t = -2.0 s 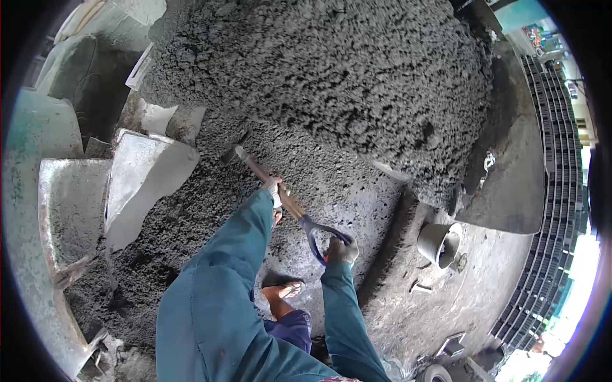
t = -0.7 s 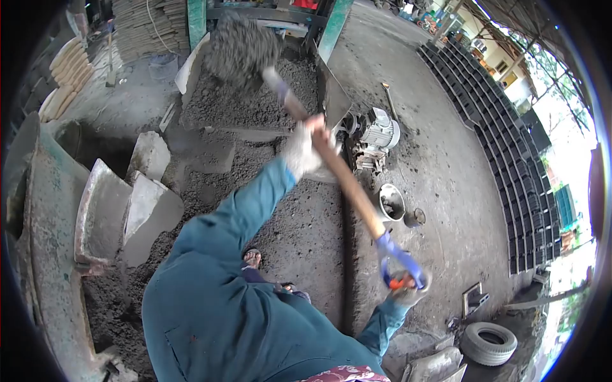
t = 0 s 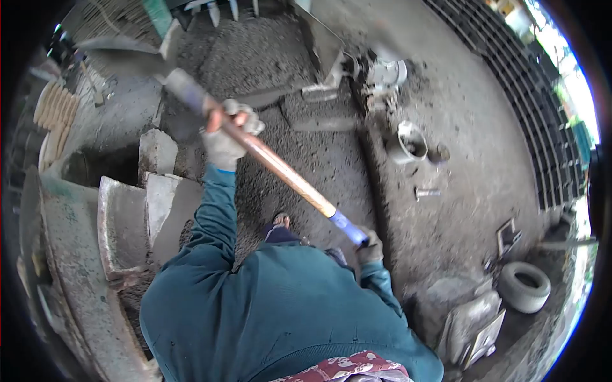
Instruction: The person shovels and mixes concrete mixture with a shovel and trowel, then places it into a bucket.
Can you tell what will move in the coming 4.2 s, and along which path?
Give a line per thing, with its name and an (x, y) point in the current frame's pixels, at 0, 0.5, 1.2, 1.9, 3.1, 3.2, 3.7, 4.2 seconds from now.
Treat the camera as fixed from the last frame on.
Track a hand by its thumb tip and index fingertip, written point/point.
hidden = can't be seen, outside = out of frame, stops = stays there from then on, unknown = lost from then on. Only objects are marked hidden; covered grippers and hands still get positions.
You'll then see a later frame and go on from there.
shovel with wooden shaft and blue D-grip: (244, 138) (327, 236) (323, 198) (313, 153) (320, 227) (325, 245) (339, 227) (284, 82)
left hand: (214, 117)/(230, 118) (333, 229)/(332, 235) (324, 205)/(324, 212) (222, 248)/(224, 249) (326, 228)/(324, 229) (330, 248)/(329, 248) (359, 233)/(360, 233) (269, 47)/(276, 59)
right hand: (356, 236)/(359, 230) (392, 298)/(394, 297) (343, 246)/(346, 247) (331, 186)/(334, 188) (347, 288)/(347, 290) (354, 309)/(355, 308) (388, 295)/(386, 295) (358, 205)/(371, 196)

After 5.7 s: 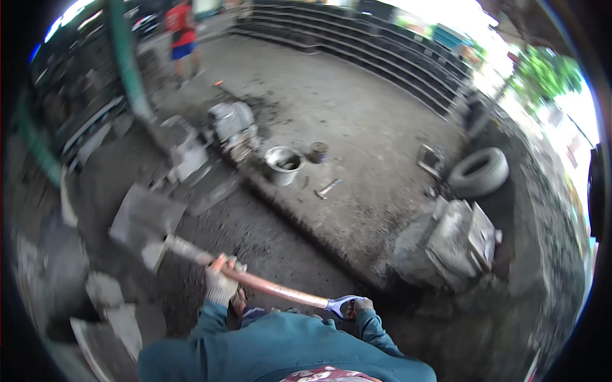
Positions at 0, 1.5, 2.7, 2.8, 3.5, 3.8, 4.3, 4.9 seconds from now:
shovel with wooden shaft and blue D-grip: (225, 270) (115, 174) (179, 191) (176, 188) (135, 167) (163, 178) (209, 209) (157, 165)
left hand: (222, 256)/(223, 263) (113, 158)/(115, 166) (189, 181)/(189, 188) (187, 180)/(186, 187) (133, 153)/(136, 159) (148, 162)/(156, 167) (201, 193)/(201, 199) (138, 157)/(156, 156)
right hand: (355, 300)/(351, 301) (189, 209)/(192, 212) (320, 250)/(314, 253) (313, 248)/(308, 252) (197, 203)/(198, 204) (336, 213)/(332, 214) (392, 259)/(394, 257) (395, 141)/(405, 128)

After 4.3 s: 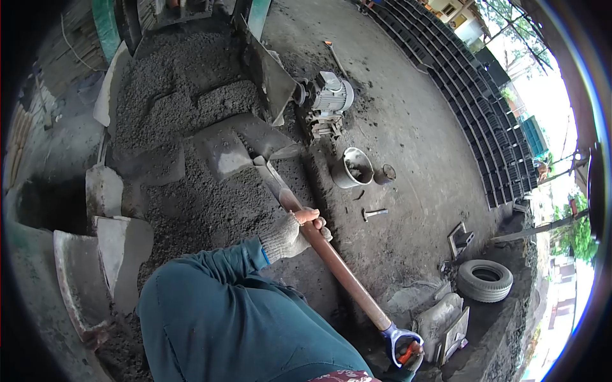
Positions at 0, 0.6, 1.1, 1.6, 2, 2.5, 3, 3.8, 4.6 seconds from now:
shovel with wooden shaft and blue D-grip: (301, 218) (286, 150) (162, 105) (241, 170) (272, 280) (319, 279) (243, 224) (232, 258) (222, 236)
left hand: (316, 212)/(312, 219) (264, 123)/(295, 142) (157, 93)/(180, 90) (252, 187)/(259, 195) (253, 260)/(255, 262) (328, 278)/(328, 282) (238, 216)/(237, 218) (262, 263)/(265, 266) (225, 257)/(225, 265)
right hand: (417, 346)/(417, 343) (494, 300)/(502, 287) (438, 105)/(472, 73) (376, 243)/(374, 241) (362, 313)/(358, 308) (378, 325)/(380, 323) (275, 250)/(280, 250) (323, 310)/(325, 308) (227, 292)/(230, 291)

